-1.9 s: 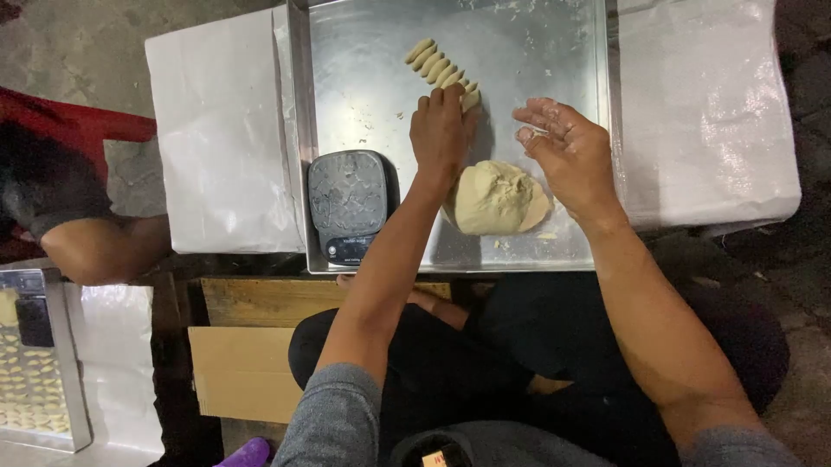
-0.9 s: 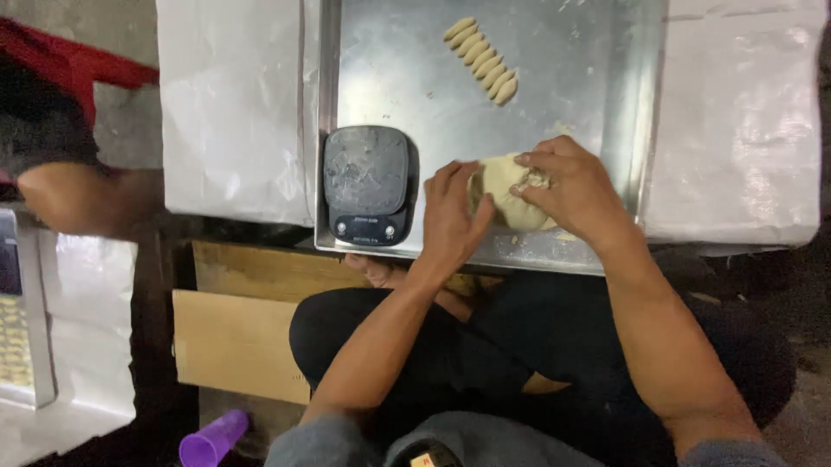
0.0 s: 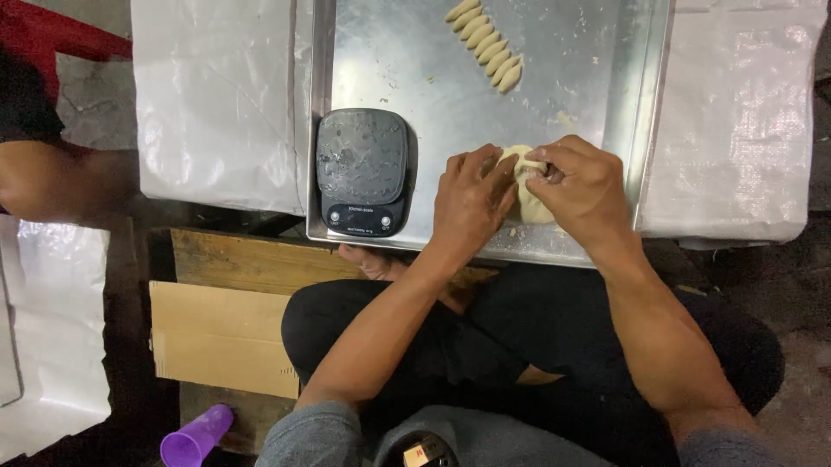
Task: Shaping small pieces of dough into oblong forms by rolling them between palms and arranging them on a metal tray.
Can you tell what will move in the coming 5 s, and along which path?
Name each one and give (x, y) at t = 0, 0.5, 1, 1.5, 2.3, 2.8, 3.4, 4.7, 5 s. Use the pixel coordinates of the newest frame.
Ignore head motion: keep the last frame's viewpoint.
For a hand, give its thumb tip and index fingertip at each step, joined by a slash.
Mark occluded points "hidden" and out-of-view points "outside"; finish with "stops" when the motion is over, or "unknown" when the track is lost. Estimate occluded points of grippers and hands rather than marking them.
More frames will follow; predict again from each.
small oblong dough piece: (532, 165) (528, 157) (437, 139) (464, 146) (510, 157) (536, 185) hidden (367, 166) hidden
left hand: (514, 184)/(513, 158) (519, 178)/(506, 132) (439, 136)/(430, 118) (365, 137)/(354, 125) (493, 150)/(498, 154) (519, 160)/(526, 165) (529, 239)/(544, 182) (314, 122)/(303, 108) (390, 164)/(370, 154)
right hand: (521, 167)/(530, 156) (525, 160)/(536, 129) (534, 144)/(527, 134) (553, 134)/(542, 128) (507, 164)/(518, 133) (519, 166)/(517, 127) (498, 234)/(512, 135) (596, 149)/(574, 98) (574, 148)/(566, 100)

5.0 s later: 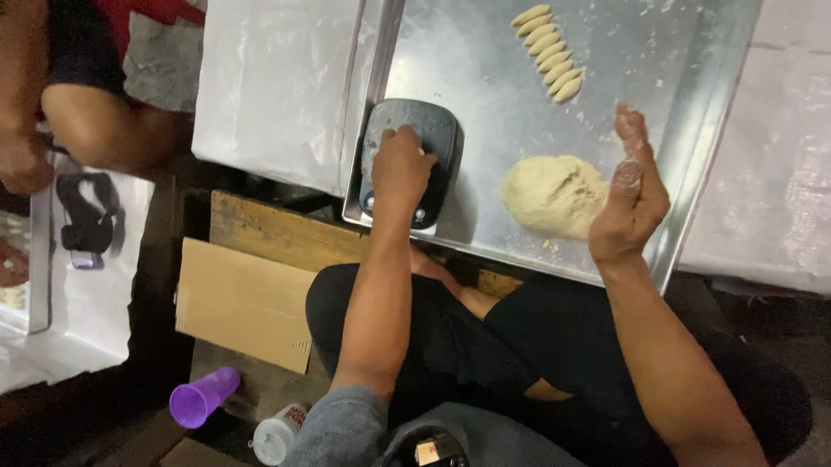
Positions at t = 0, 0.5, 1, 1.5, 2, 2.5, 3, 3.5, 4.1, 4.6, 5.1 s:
small oblong dough piece: hidden hidden hidden hidden hidden hidden hidden (530, 211) (508, 203) (575, 137) (573, 102)
left hand: (434, 158)/(416, 146) (591, 215)/(620, 185) (542, 192)/(573, 165) (517, 163)/(553, 179) (481, 183)/(553, 189) (462, 172)/(526, 141) (485, 210)/(527, 158) (482, 160)/(562, 142) (453, 154)/(525, 116) (413, 132)/(466, 100) (425, 127)/(467, 103)
right hand: (631, 165)/(628, 117) (656, 144)/(595, 135) (565, 215)/(560, 113) (458, 249)/(496, 167) (521, 177)/(570, 109) (543, 172)/(575, 110) (541, 181)/(563, 126) (637, 148)/(634, 113) (502, 225)/(511, 208) (579, 151)/(589, 128) (585, 109)/(582, 91)

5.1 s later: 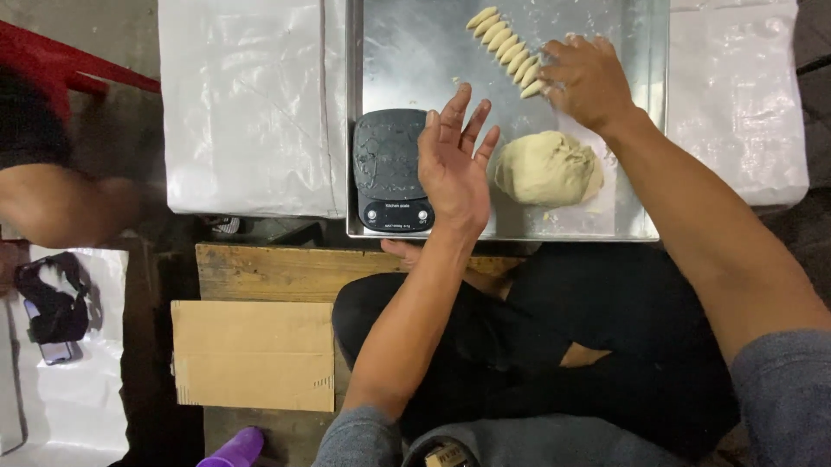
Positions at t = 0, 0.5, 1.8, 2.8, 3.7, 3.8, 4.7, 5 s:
small oblong dough piece: hidden hidden hidden (625, 156) (447, 196) (447, 196) (412, 144) (406, 135)
left hand: (431, 120)/(462, 93) (441, 119)/(470, 96) (556, 189)/(543, 144) (599, 188)/(577, 128) (393, 179)/(341, 139) (429, 233)/(359, 176) (460, 114)/(406, 60) (415, 141)/(388, 121)
right hand: (546, 91)/(540, 77) (553, 79)/(550, 75) (591, 172)/(592, 143) (618, 166)/(617, 142) (711, 209)/(686, 194) (708, 206)/(684, 192) (611, 147)/(604, 134) (592, 135)/(593, 117)

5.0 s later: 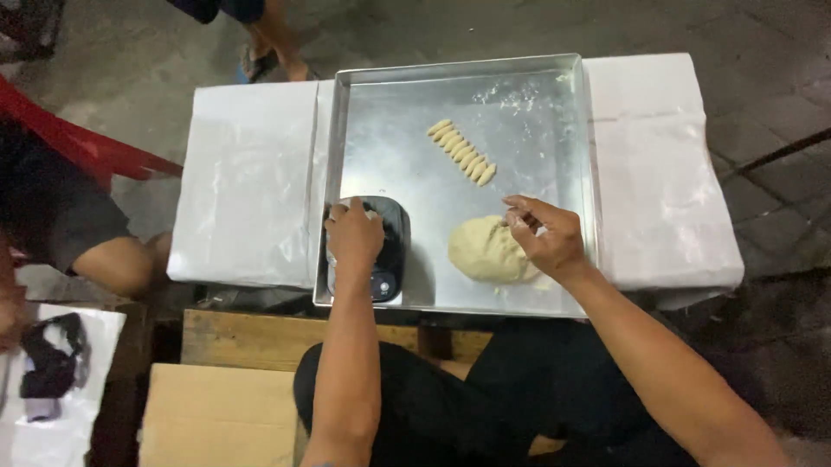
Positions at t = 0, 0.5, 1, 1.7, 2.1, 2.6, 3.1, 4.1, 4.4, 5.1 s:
left hand: (373, 221)/(351, 204) (381, 213)/(372, 209) (528, 224)/(525, 178) (497, 189)/(518, 186) (516, 220)/(531, 198) (526, 223)/(541, 192) (512, 246)/(497, 217) (490, 212)/(518, 179) (495, 202)/(507, 156) (520, 220)/(505, 178)
right hand: (508, 218)/(506, 203) (495, 218)/(488, 213) (545, 164)/(506, 169) (539, 194)/(539, 144) (491, 180)/(530, 157) (546, 213)/(560, 152) (514, 252)/(527, 187) (516, 246)/(535, 176) (535, 233)/(537, 170) (549, 204)/(529, 156)

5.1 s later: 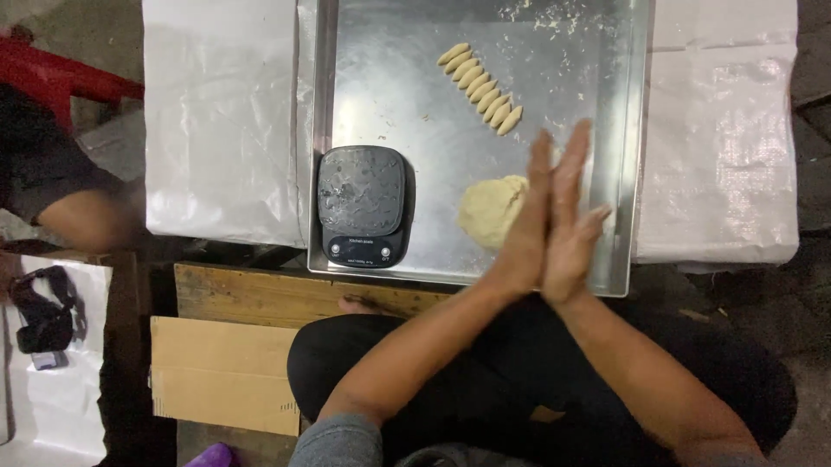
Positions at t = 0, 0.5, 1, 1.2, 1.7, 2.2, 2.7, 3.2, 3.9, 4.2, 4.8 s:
small oblong dough piece: hidden hidden hidden hidden (551, 229) (499, 190) (507, 182) (537, 111) (531, 113) stops
left hand: (557, 208)/(542, 147) (566, 190)/(556, 136) (551, 201)/(544, 148) (579, 199)/(569, 144) (517, 179)/(562, 143) (437, 153)/(492, 112) (444, 149)/(481, 113) (424, 135)/(455, 109) (427, 132)/(456, 110) (418, 133)/(444, 106) (444, 129)/(453, 109)
right hand: (605, 202)/(580, 123) (609, 182)/(572, 122) (620, 172)/(589, 123) (610, 173)/(582, 127) (628, 161)/(605, 121) (492, 208)/(505, 168) (515, 185)/(515, 169) (546, 116)/(544, 106) (543, 108)/(540, 105) (553, 107)/(544, 96) (535, 217)/(541, 191)

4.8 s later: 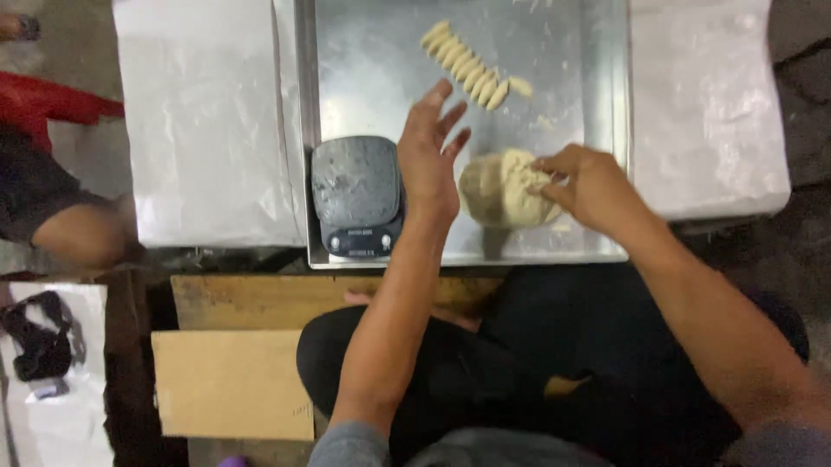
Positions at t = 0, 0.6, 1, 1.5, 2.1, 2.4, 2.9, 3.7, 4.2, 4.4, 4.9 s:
small dough piece: hidden (548, 185) (532, 176) (453, 162) (368, 180) (368, 180) (368, 180) (369, 180) (370, 173) (413, 159) (498, 170)
left hand: (435, 103)/(442, 86) (517, 217)/(514, 165) (538, 200)/(514, 149) (454, 162)/(446, 138) (354, 166)/(342, 150) (477, 185)/(471, 158) (512, 204)/(512, 175) (351, 179)/(366, 176) (369, 177)/(366, 179) (414, 164)/(407, 156) (493, 179)/(490, 161)
right hand: (531, 192)/(534, 166) (550, 193)/(547, 172) (553, 169)/(550, 155) (568, 164)/(567, 136) (560, 173)/(559, 163) (551, 198)/(550, 173) (535, 190)/(530, 186) (528, 173)/(518, 169) (514, 184)/(509, 174) (512, 182)/(509, 165) (505, 179)/(503, 160)

